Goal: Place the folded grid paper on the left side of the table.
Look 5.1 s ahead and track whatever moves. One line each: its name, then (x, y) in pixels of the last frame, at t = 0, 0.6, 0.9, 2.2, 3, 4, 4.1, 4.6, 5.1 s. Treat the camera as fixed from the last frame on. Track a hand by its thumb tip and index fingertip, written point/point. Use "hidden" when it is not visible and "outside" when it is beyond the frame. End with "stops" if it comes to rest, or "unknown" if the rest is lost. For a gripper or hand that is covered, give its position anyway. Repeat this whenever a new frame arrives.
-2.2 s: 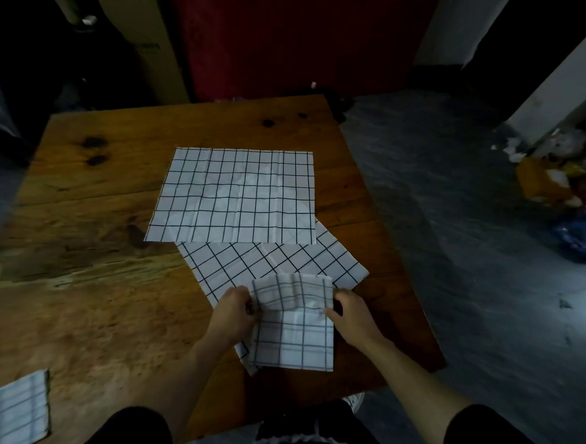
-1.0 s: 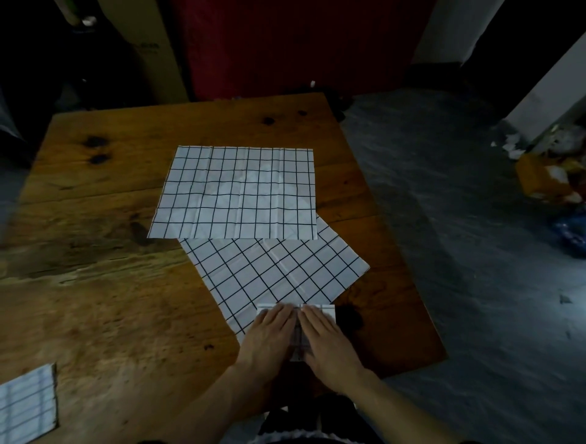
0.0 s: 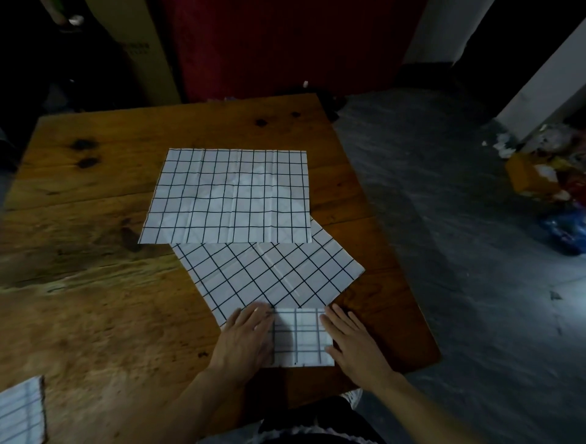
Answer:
small folded white grid paper: (295, 337) (296, 338) (296, 338) (286, 319) (70, 432) outside outside (17, 335) (20, 340)
left hand: (268, 358)/(270, 322) (278, 331)/(279, 298) (272, 328)/(278, 293) (241, 333)/(246, 335) outside outside outside outside outside
right hand: (325, 346)/(321, 317) (323, 347)/(321, 305) (313, 328)/(314, 299) (335, 329)/(338, 324) (78, 438)/(76, 439) outside outside (9, 329)/(33, 301) outside/(17, 338)

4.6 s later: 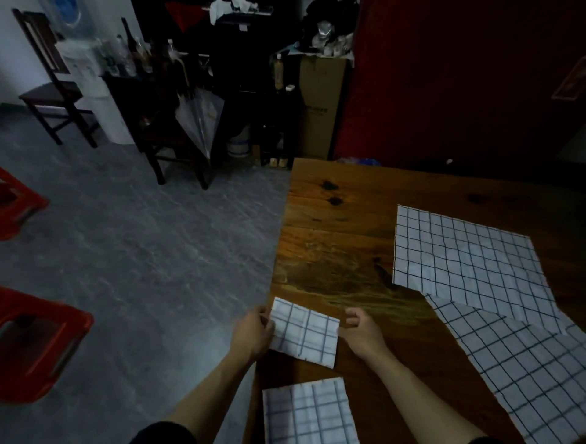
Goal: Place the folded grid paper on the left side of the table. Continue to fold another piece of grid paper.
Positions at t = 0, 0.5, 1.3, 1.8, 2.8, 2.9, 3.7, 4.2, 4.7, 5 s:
white grid paper sheet: (470, 264) (470, 264) (470, 264) (470, 264) (470, 264) (470, 264) (470, 264) (470, 264) (483, 264) (535, 293)
left hand: (272, 318)/(272, 314) (277, 344)/(275, 340) (398, 374)/(396, 355) outside outside outside outside (585, 332)/(566, 314) (577, 318)/(578, 321) outside
right hand: (338, 330)/(345, 311) (325, 351)/(332, 339) (480, 435)/(492, 408) outside outside outside outside outside outside outside

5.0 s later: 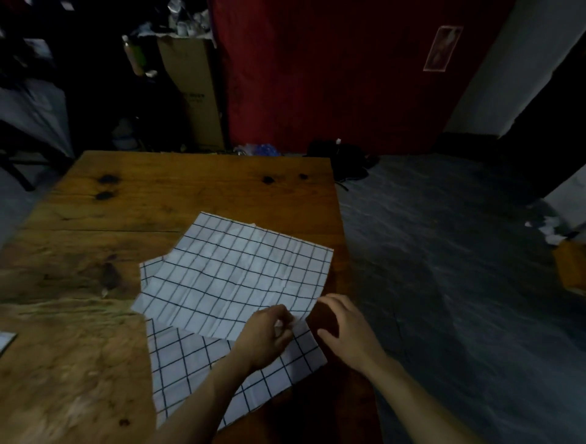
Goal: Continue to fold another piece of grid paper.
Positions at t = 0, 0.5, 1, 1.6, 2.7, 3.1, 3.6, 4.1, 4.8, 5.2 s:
white grid paper sheet: (238, 276) (253, 315) (238, 346) (201, 404) (216, 360) (210, 365) (210, 359) (208, 362) (207, 359) (204, 358)
left hand: (290, 326)/(290, 323) (281, 381)/(284, 388) outside outside (103, 340)/(93, 328) (132, 381)/(134, 363) (159, 429)/(174, 399) (154, 431)/(167, 403) (150, 443)/(157, 415) outside/(174, 418)
right hand: (317, 328)/(318, 294) (329, 361)/(318, 347) (341, 385)/(337, 384) outside (252, 308)/(253, 296) (246, 346)/(248, 330) (260, 383)/(278, 354) (268, 403)/(284, 360) (278, 386)/(281, 360) (242, 410)/(242, 398)

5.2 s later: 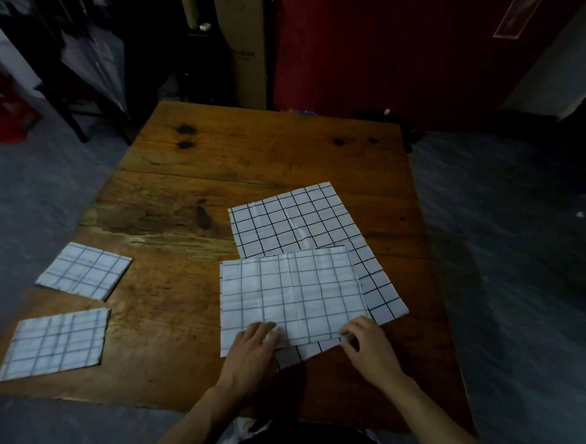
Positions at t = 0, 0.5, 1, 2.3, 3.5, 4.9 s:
white grid paper sheet: (292, 298) (291, 297) (291, 298) (290, 296) (292, 296) (352, 300)
left hand: (273, 371)/(282, 340) (277, 368)/(286, 351) (254, 360)/(257, 353) (269, 315)/(271, 287) (235, 345)/(245, 330) (285, 283)/(289, 278)
right hand: (340, 341)/(338, 332) (308, 349)/(301, 332) (335, 331)/(334, 317) (308, 311)/(306, 282) (298, 340)/(296, 311) (415, 300)/(412, 294)

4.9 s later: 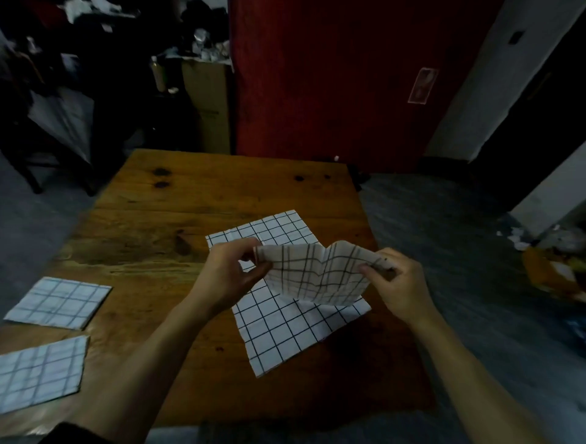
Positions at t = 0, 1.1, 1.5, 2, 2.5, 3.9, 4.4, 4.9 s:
white grid paper sheet: (318, 272) (323, 317) (303, 308) (303, 311) (303, 329) (303, 335) stops
left hand: (267, 264)/(270, 258) (278, 271)/(280, 266) (269, 266)/(269, 264) (268, 278)/(271, 273) (260, 329)/(269, 321) (279, 314)/(280, 293) (288, 333)/(293, 307) (292, 330)/(295, 300)
right hand: (363, 268)/(360, 264) (353, 273)/(352, 266) (338, 272)/(339, 270) (339, 292)/(337, 286) (345, 332)/(339, 326) (327, 295)/(323, 285) (308, 331)/(310, 303) (317, 336)/(316, 305)

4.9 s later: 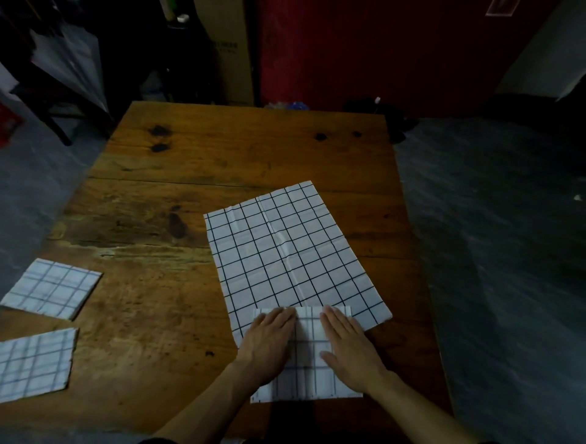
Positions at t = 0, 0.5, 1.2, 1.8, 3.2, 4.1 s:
white grid paper sheet: (305, 352) (306, 353) (305, 354) (295, 338) (308, 344) (305, 342)
left hand: (291, 342)/(297, 305) (274, 328)/(280, 301) (284, 316)/(289, 295) (285, 299)/(285, 302) (264, 334)/(273, 318) (255, 319)/(262, 308)
right hand: (319, 350)/(323, 311) (333, 330)/(337, 300) (331, 315)/(332, 312) (326, 312)/(326, 296) (336, 355)/(330, 347) (322, 347)/(323, 335)

